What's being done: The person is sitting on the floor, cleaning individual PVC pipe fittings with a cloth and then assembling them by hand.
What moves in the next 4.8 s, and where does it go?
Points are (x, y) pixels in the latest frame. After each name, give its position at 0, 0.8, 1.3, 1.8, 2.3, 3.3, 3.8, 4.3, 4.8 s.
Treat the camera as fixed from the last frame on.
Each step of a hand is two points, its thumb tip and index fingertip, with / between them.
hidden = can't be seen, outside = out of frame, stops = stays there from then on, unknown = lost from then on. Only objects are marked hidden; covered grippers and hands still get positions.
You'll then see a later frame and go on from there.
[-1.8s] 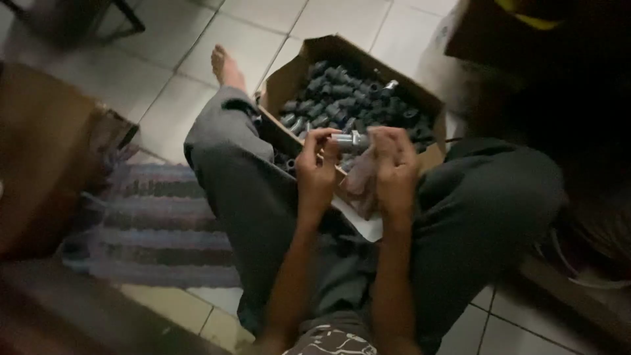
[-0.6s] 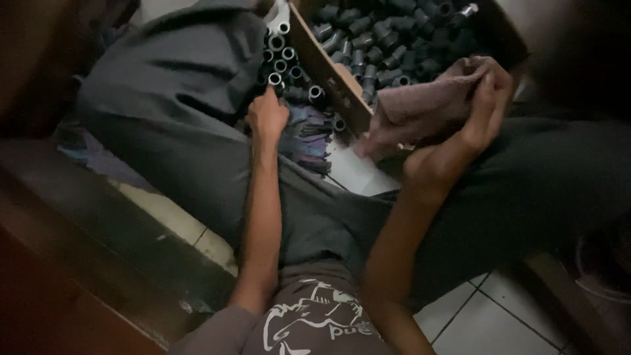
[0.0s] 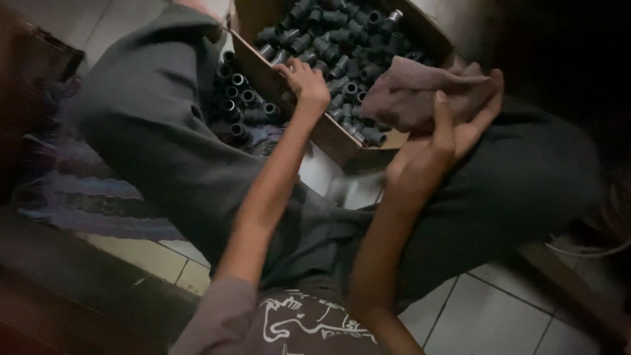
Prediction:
pink cloth: (419, 96) (424, 106) (429, 120) (412, 151) (401, 152) (354, 179) (343, 174) (355, 189) (359, 191)
gray PVC threaded fitting: hidden hidden (388, 47) (355, 111) (347, 102) (335, 122) stops
left hand: (320, 95)/(312, 75) (346, 100)/(350, 82) (366, 77)/(357, 42) (321, 129)/(326, 86) (312, 121)/(315, 74) (303, 124)/(322, 86) (300, 125)/(309, 88) (306, 125)/(316, 90) (306, 126)/(317, 96)
right hand: (436, 100)/(500, 81) (462, 105)/(514, 92) (432, 120)/(480, 98) (399, 159)/(478, 126) (432, 138)/(472, 119) (371, 146)/(360, 143) (370, 145)/(357, 128) (373, 144)/(363, 130) (382, 147)/(361, 124)

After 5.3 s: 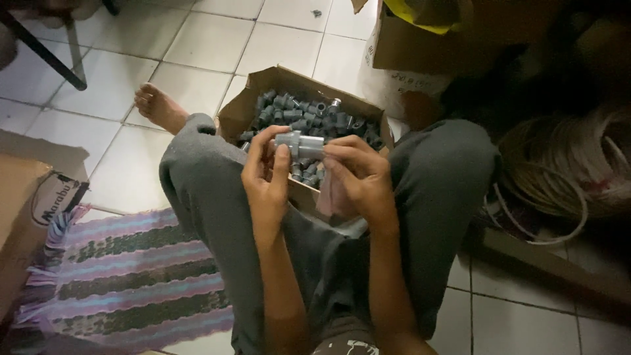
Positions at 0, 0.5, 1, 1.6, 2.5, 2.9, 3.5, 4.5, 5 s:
pink cloth: (335, 192) (339, 182) (328, 185) (341, 179) (331, 192) (313, 193) (279, 158) (253, 159) (296, 168)
gray PVC threaded fitting: (300, 145) (305, 147) (299, 143) (312, 148) (309, 154) (299, 153) (331, 157) (335, 146) (363, 139)
left hand: (282, 147)/(284, 130) (287, 146)/(291, 132) (280, 146)/(282, 129) (299, 148)/(299, 130) (294, 147)/(291, 144) (276, 144)/(276, 144) (225, 158)/(233, 158) (271, 150)/(253, 145) (304, 151)/(299, 150)
right hand: (323, 160)/(322, 152) (331, 151)/(337, 140) (327, 163)/(316, 151) (330, 156)/(334, 145) (334, 153)/(326, 141) (317, 158)/(314, 138) (340, 163)/(337, 143) (343, 148)/(343, 129) (388, 132)/(383, 116)

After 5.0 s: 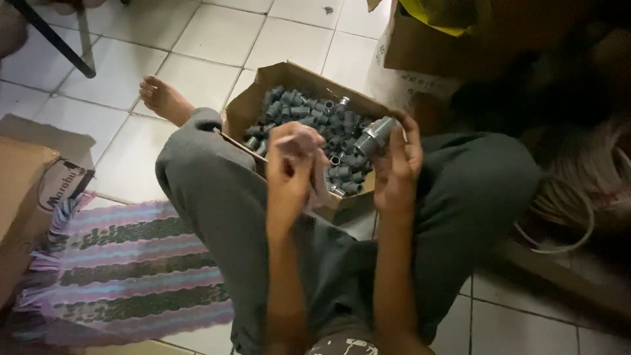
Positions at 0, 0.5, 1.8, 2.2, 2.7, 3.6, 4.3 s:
pink cloth: (308, 163) (331, 144) (336, 182) (334, 172) (330, 169) (332, 171) (335, 171)
gray PVC threaded fitting: (375, 136) (376, 133) (355, 149) (353, 151) (356, 143) stops
left hand: (316, 145)/(311, 144) (335, 141)/(334, 115) (330, 146)/(338, 156) (346, 157)/(331, 139) (351, 156)/(347, 145) (348, 150)/(347, 141) (349, 150)/(350, 139)
right hand: (400, 130)/(396, 114) (375, 141)/(382, 126) (336, 164)/(355, 125) (344, 169)/(356, 137) (360, 147)/(366, 128) (357, 152)/(358, 130) (356, 144)/(360, 133)

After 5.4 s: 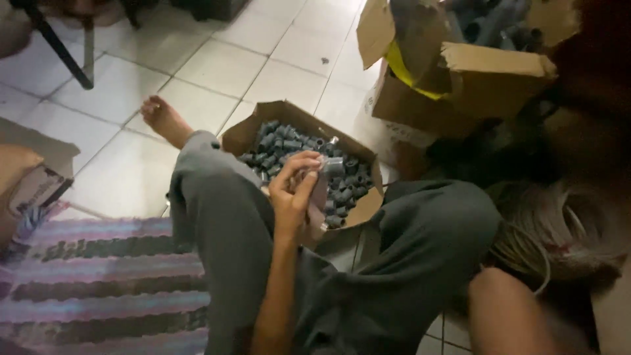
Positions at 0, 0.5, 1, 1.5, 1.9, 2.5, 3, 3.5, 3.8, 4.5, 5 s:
pink cloth: (314, 197) (313, 192) (312, 188) (305, 190) (317, 191) (305, 194) (317, 197) (325, 200) (323, 189) (311, 183) (325, 190)
gray PVC threaded fitting: (329, 167) (333, 166) (326, 159) (318, 162) (336, 170) (323, 174) (333, 171) (345, 173) (343, 178) (348, 166) (356, 174)
left hand: (317, 172)/(320, 165) (320, 171)/(323, 165) (308, 163)/(313, 157) (300, 165)/(300, 159) (319, 171)/(319, 164) (312, 170)/(315, 163) (323, 173)/(326, 164) (332, 178)/(334, 174) (336, 178)/(337, 177) (303, 162)/(301, 154) (335, 173)/(338, 171)

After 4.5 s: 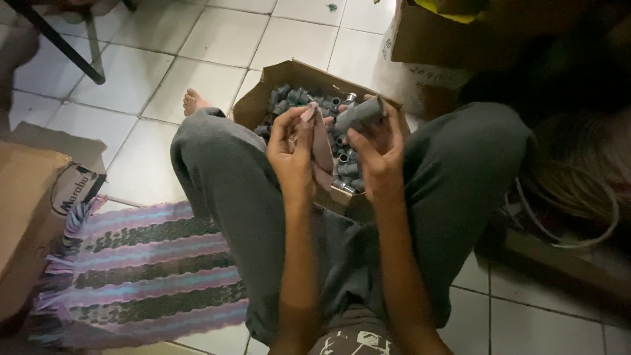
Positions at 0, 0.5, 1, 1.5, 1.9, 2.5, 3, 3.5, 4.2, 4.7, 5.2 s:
pink cloth: (317, 143) (332, 149) (331, 151) (343, 175) (345, 176) (345, 158) (340, 157) (344, 159) (345, 147) (356, 150) (346, 146)
gray PVC threaded fitting: (359, 115) (368, 124) (373, 130) (371, 127) (378, 128) (388, 128) (386, 132) (395, 119) (397, 115) (400, 123) (388, 127)
left hand: (305, 119)/(302, 110) (342, 126)/(345, 123) (348, 143)/(354, 146) (348, 127)/(347, 127) (354, 135)/(363, 143) (352, 135)/(347, 118) (366, 152)/(367, 141) (194, 146)/(188, 120) (147, 129)/(153, 118) (355, 139)/(356, 126) (355, 139)/(366, 135)
right hand: (352, 131)/(372, 98) (340, 137)/(363, 108) (353, 144)/(370, 117) (350, 140)/(366, 112) (360, 136)/(374, 113) (397, 121)/(384, 109) (389, 125)/(388, 113) (375, 128)/(396, 104) (376, 124)/(396, 102) (384, 128)/(402, 106) (386, 121)/(386, 111)

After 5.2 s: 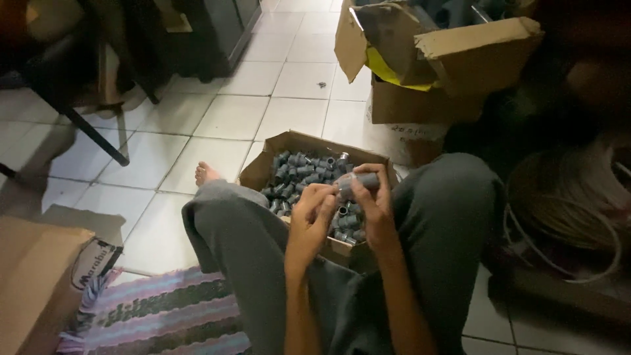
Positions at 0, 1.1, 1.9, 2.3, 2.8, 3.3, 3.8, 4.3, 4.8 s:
pink cloth: (325, 202) (310, 193) (306, 195) (304, 200) (298, 203) (305, 211) (303, 217) (283, 219) (169, 281)
gray PVC threaded fitting: (357, 183) (344, 175) (339, 183) (334, 187) (328, 191) (330, 191) (328, 189) (347, 176) (265, 214)
left hand: (332, 196)/(341, 192) (305, 191)/(306, 175) (300, 190)/(302, 178) (323, 190)/(308, 181) (320, 192)/(305, 186) (318, 196)/(327, 196) (313, 193)/(304, 185) (258, 205)/(265, 200) (124, 289)/(125, 277)
right hand: (354, 179)/(355, 171) (333, 184)/(351, 169) (334, 190)/(339, 168) (327, 196)/(328, 173) (318, 198)/(317, 179) (326, 195)/(321, 180) (330, 195)/(339, 177) (352, 177)/(361, 170) (270, 216)/(266, 202)

